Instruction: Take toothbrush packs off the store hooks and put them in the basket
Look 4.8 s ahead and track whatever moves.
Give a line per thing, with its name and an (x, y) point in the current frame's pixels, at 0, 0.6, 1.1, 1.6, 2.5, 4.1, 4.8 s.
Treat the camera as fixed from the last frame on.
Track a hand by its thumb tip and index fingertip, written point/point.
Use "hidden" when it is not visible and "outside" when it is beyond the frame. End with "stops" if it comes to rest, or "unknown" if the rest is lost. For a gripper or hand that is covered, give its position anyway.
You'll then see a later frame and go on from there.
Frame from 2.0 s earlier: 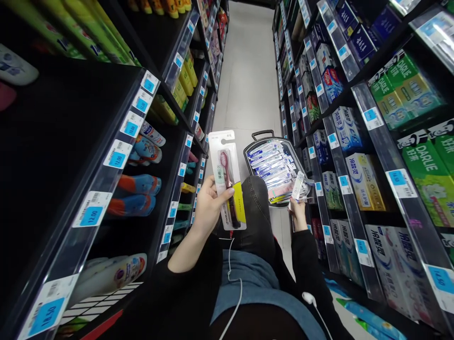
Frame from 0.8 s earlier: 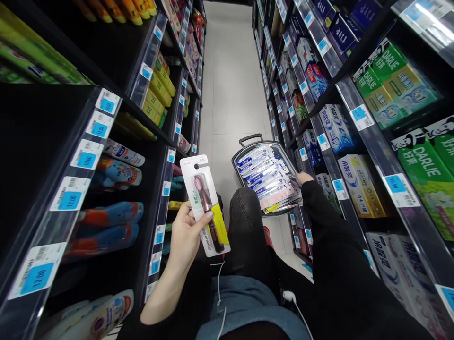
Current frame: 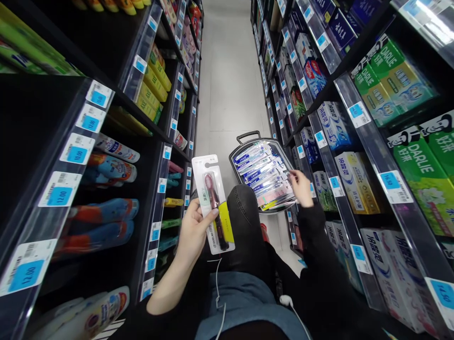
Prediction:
white toothbrush pack: (289, 178) (294, 191) (294, 191) hidden hidden hidden hidden
dark red toothbrush in white and yellow pack: (214, 204) (226, 208) (229, 205) (297, 174) hidden (250, 218) (292, 175)
left hand: (220, 208)/(211, 199) (244, 225)/(236, 202) (230, 209)/(241, 195) (206, 214)/(189, 204) (208, 214)/(190, 203) (242, 227)/(247, 220) (201, 214)/(186, 210)
right hand: (290, 177)/(287, 174) (242, 263)/(241, 235) (251, 244)/(251, 235) (314, 175)/(313, 174) unknown

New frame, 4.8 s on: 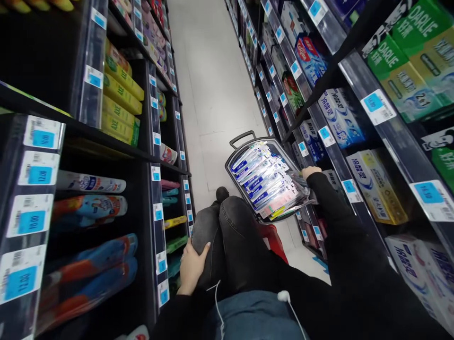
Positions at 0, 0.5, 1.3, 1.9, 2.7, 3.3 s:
dark red toothbrush in white and yellow pack: (298, 178) (298, 177) (288, 168) (298, 176) stops
right hand: (304, 175)/(305, 175) (302, 179)/(304, 176) (290, 175)/(295, 173) (285, 203)/(291, 205) (257, 213)/(254, 200) (257, 217)/(252, 204)

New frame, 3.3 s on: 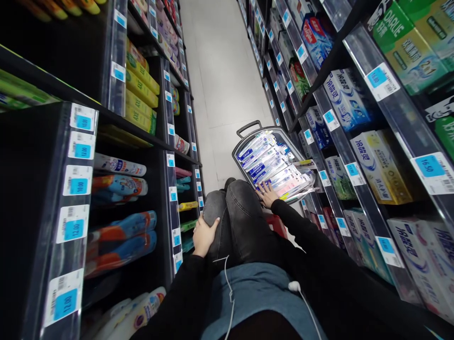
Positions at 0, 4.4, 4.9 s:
left hand: (217, 217)/(201, 214) (273, 237)/(275, 226) (248, 243)/(273, 224)

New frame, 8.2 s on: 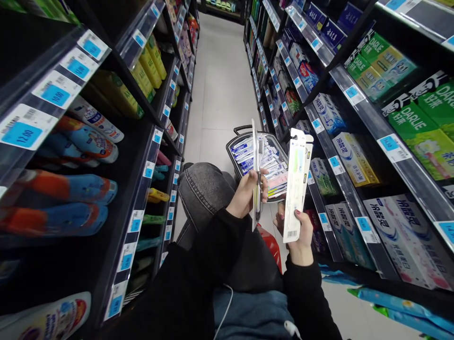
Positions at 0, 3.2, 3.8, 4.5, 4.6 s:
green and pink toothbrush twin pack: (305, 179) (290, 159) (289, 168) (295, 163) (295, 163)
black toothbrush in white and yellow pack: (255, 176) (259, 172) (259, 173) (258, 167) (256, 167)
light green toothbrush in white pack: (294, 187) (262, 180) (263, 180) hidden hidden
left hand: (257, 169)/(268, 174) (267, 171)/(266, 169) (268, 170)/(267, 168) (268, 170)/(260, 160) (266, 168)/(259, 159)
right hand: (295, 209)/(279, 196) (294, 156)/(294, 156) (296, 165)/(296, 163) (265, 201)/(267, 194) (268, 200)/(269, 194)

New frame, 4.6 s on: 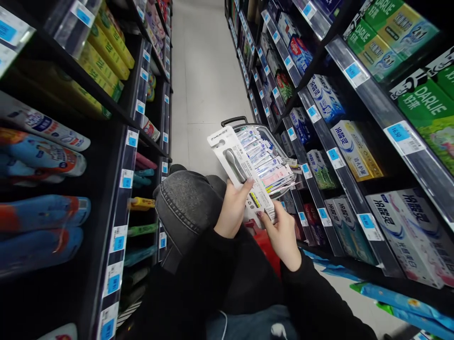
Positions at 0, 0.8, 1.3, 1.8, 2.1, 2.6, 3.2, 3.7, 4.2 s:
black toothbrush in white and yellow pack: (243, 178) (292, 156) (286, 162) (287, 165) (289, 168) (293, 170) hidden hidden hidden
light green toothbrush in white pack: hidden (246, 182) (245, 179) (246, 182) (245, 181) (258, 182) (296, 158) (288, 160) (286, 167)
left hand: (255, 177)/(247, 164) (247, 176)/(244, 164) (249, 177)/(247, 164) (248, 178)/(247, 165) (250, 181)/(248, 168) (260, 185)/(254, 177) (267, 190)/(266, 187) stops
right hand: (262, 211)/(262, 203) (303, 153)/(302, 149) (295, 160)/(295, 156) (297, 161)/(297, 160) (295, 159)/(298, 157) (279, 208)/(277, 200) (306, 154)/(304, 152) (291, 156)/(291, 154) (285, 159)/(289, 161)

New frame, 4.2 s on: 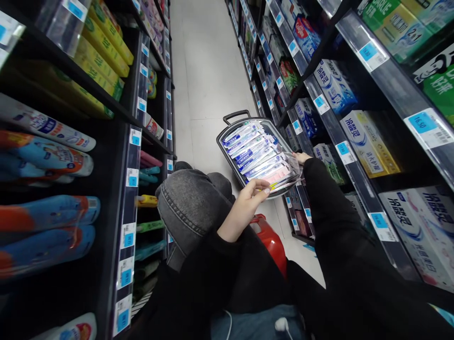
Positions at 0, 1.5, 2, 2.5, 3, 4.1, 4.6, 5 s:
pink and green Darlie toothbrush pack: (276, 176) (279, 177) (285, 199) (238, 227) (250, 211) (251, 194) (256, 200) (251, 218)
pink and green Darlie toothbrush pack: hidden hidden hidden hidden (293, 183) (226, 175) (224, 175) (236, 175)
left hand: (270, 189)/(272, 186) (243, 176)/(246, 176) (282, 196)/(276, 182) (258, 183)/(255, 171) (264, 186)/(259, 175) (255, 177)/(257, 178) (249, 176)/(267, 175) (265, 192)/(269, 184)
right hand: (290, 153)/(294, 155) (265, 188)/(262, 182) (307, 209)/(309, 199) (287, 189)/(286, 187) (290, 178)/(288, 181) (246, 215)/(259, 196) (263, 212)/(265, 199) (272, 220)/(267, 201)

